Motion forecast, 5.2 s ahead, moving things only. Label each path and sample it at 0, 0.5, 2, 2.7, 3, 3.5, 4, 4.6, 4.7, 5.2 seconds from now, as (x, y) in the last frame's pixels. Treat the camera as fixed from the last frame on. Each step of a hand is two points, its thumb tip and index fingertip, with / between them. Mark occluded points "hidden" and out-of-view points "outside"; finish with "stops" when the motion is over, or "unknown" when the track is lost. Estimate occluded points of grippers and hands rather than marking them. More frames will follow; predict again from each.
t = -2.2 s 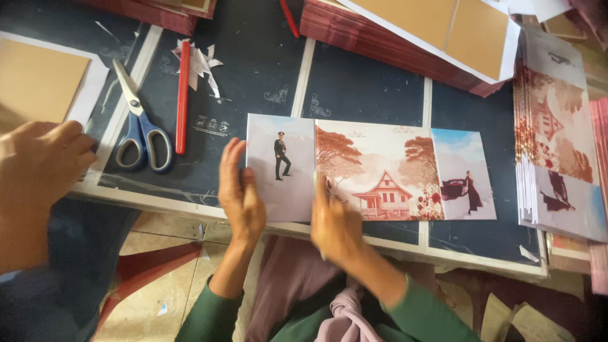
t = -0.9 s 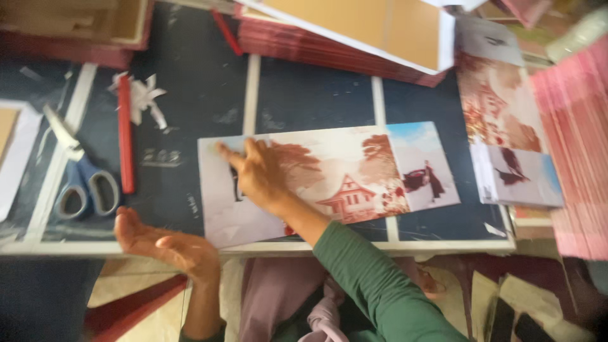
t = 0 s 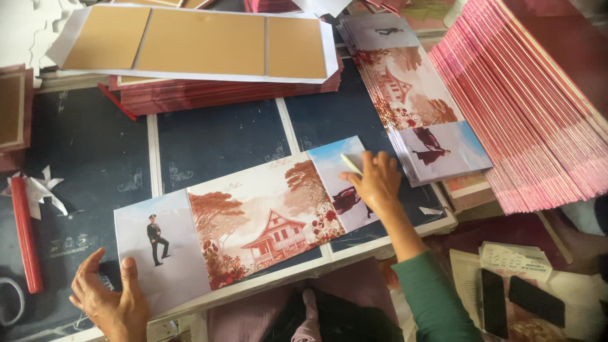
printed tri-fold card with house and couple: (261, 219) (305, 229) (413, 95) (413, 95) (413, 95) (422, 97) (429, 142) (439, 157) (433, 146) (409, 91)
brown three-panel board with white paper flaps: (201, 43) (201, 43) (269, 108) (226, 184) (207, 175) (207, 170) (231, 195) (244, 206) stops
pale green folding stick: (352, 165) (476, 188) (412, 201) (411, 116) (370, 66) (361, 33) (353, 110) (419, 212) (414, 197) (356, 119)
left hand: (128, 261)/(101, 253) (112, 267)/(92, 260) (305, 172)/(311, 157) (237, 161)/(227, 137) (208, 153)/(190, 129) (208, 156)/(189, 130) (232, 170)/(212, 147) (245, 175)/(224, 154) (244, 176)/(223, 155) (247, 181)/(229, 160)
right hand: (346, 171)/(367, 156) (449, 195)/(448, 192) (413, 179)/(393, 182) (421, 121)/(415, 106) (382, 67)/(374, 60) (367, 33)/(360, 28) (364, 119)/(359, 105) (420, 209)/(439, 188) (421, 183)/(432, 177) (366, 119)/(371, 116)

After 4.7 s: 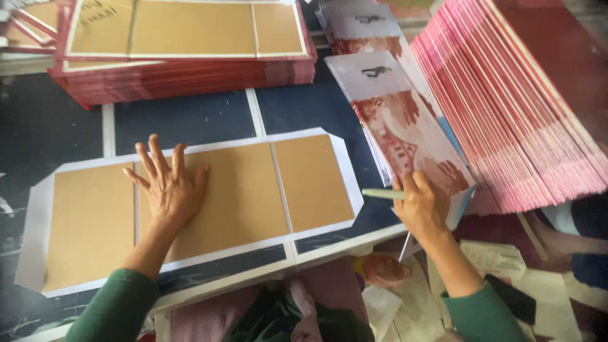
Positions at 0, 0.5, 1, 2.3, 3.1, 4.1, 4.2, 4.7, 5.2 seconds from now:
printed tri-fold card with house and couple: (407, 141) (387, 80) stops
brown three-panel board with white paper flaps: (201, 204) (201, 204) (218, 210) (215, 209) (209, 213) (210, 214) (205, 217) (200, 215) (190, 218)
pale green folding stick: (385, 194) (331, 110) (325, 120) (326, 121) (292, 135) (282, 133) (234, 148) (198, 156) (171, 159)
left hand: (206, 169)/(182, 146) (210, 175)/(190, 152) (252, 166)/(243, 136) (293, 159)/(285, 141) (289, 167)/(263, 137) (233, 184)/(221, 159) (228, 182)/(208, 156) (200, 197)/(170, 162) (164, 204)/(125, 175)
right hand: (392, 179)/(404, 173) (341, 110)/(346, 107) (329, 135)/(333, 138) (331, 136)/(332, 125) (300, 158)/(301, 138) (281, 156)/(281, 139) (250, 168)/(243, 151) (216, 177)/(207, 157) (186, 181)/(176, 160)

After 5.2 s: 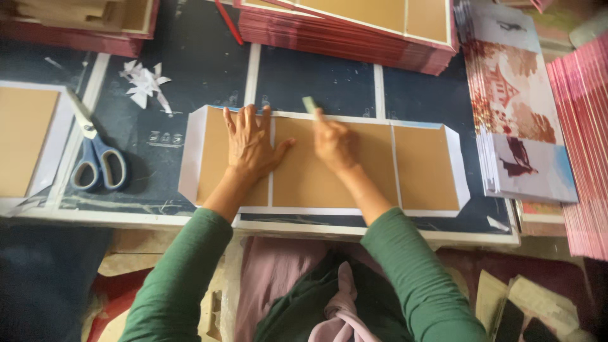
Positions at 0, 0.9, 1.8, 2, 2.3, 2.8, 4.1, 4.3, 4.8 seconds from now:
brown three-panel board with white paper flaps: (325, 161) (331, 164) (332, 167) (335, 168) (352, 169) (338, 175) (321, 171) stops
pale green folding stick: (311, 106) (213, 109) (407, 97) (454, 98) (573, 138) (601, 207) (436, 183) (453, 182) (435, 183)
left hand: (293, 144)/(268, 109) (258, 188)/(238, 149) (344, 176)/(351, 110) (345, 165)/(343, 110) (365, 168)/(372, 132) (359, 172)/(367, 114) (396, 205)/(384, 174) (385, 210)/(373, 182) (367, 209)/(356, 184)
right hand: (316, 130)/(313, 109) (234, 126)/(222, 105) (419, 113)/(412, 96) (466, 113)/(466, 93) (567, 156)/(581, 141) (590, 218)/(596, 204) (440, 207)/(436, 194) (459, 197)/(460, 183) (435, 207)/(430, 189)

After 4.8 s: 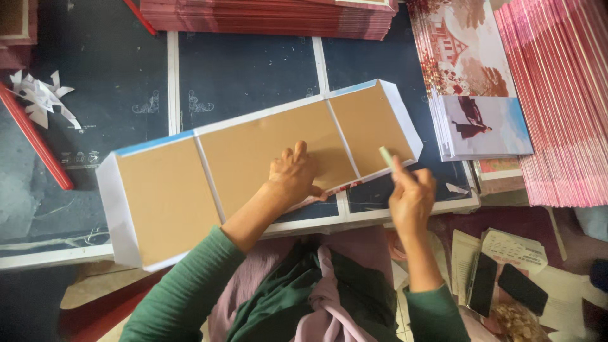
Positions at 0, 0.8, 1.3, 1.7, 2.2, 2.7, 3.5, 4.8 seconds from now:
brown three-panel board with white paper flaps: (271, 166) (274, 155) (272, 155) (271, 153) (270, 155) (265, 153) (278, 154) (288, 160)
pale green folding stick: (388, 159) (314, 180) (224, 224) (196, 235) (198, 218) (131, 229) (284, 124) (134, 65)
left hand: (322, 197)/(309, 172) (269, 218)/(266, 169) (234, 228)/(224, 183) (204, 237)/(197, 194) (173, 248)/(167, 212) (121, 253)/(107, 224) (130, 127)/(126, 133) (188, 121)/(157, 103)
right hand: (391, 184)/(384, 166) (322, 209)/(320, 194) (253, 234)/(243, 215) (231, 245)/(218, 224) (226, 236)/(212, 218) (163, 246)/(147, 227) (293, 139)/(295, 121) (158, 81)/(139, 67)

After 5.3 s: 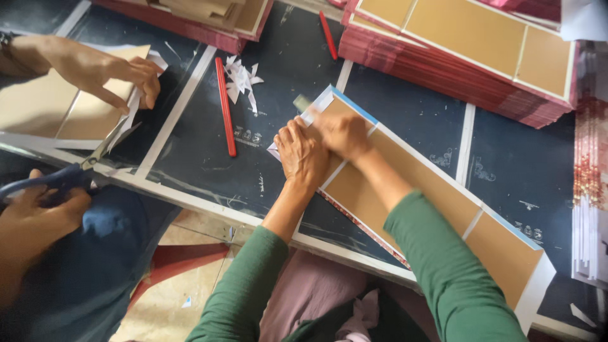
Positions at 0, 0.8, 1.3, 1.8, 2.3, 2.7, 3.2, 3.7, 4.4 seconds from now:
pale green folding stick: (304, 105) (280, 133) (321, 106) (352, 99) (313, 125) (337, 141) stops
left hand: (330, 141)/(296, 118) (328, 195)/(307, 173) (301, 181)/(293, 165) (290, 175)/(287, 151) (283, 250)/(276, 220) (289, 239)/(278, 221) (266, 228)/(276, 219) (264, 228)/(275, 218) (290, 247)/(275, 220)
right hand: (325, 117)/(322, 110) (300, 150)/(296, 145) (326, 127)/(316, 113) (357, 116)/(351, 104) (319, 148)/(312, 135) (291, 243)/(296, 213) (287, 242)/(291, 234) (281, 239)/(286, 233) (279, 233)/(292, 222)

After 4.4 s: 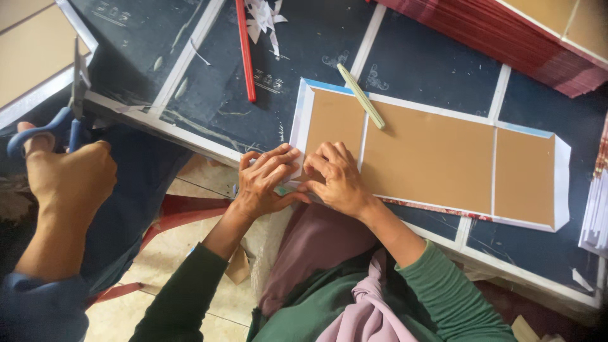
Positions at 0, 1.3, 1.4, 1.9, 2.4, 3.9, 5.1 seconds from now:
brown three-panel board with white paper flaps: (427, 157) (437, 169) (438, 169) (436, 174) (437, 174) (440, 157) (441, 158)
pale green folding stick: (361, 96) (361, 96) (361, 96) (348, 94) (355, 89) (359, 111) (404, 98)
left hand: (311, 200)/(296, 172) (299, 168)/(285, 167) (290, 162)/(283, 166) (286, 176)/(289, 147) (300, 183)/(308, 157) (301, 189)/(315, 134) (306, 183)/(301, 134)
right hand: (298, 187)/(312, 177) (311, 150)/(319, 140) (336, 119)/(343, 110) (352, 112)/(359, 99) (359, 105)/(366, 97) (309, 197)/(319, 141) (361, 129)/(359, 117)

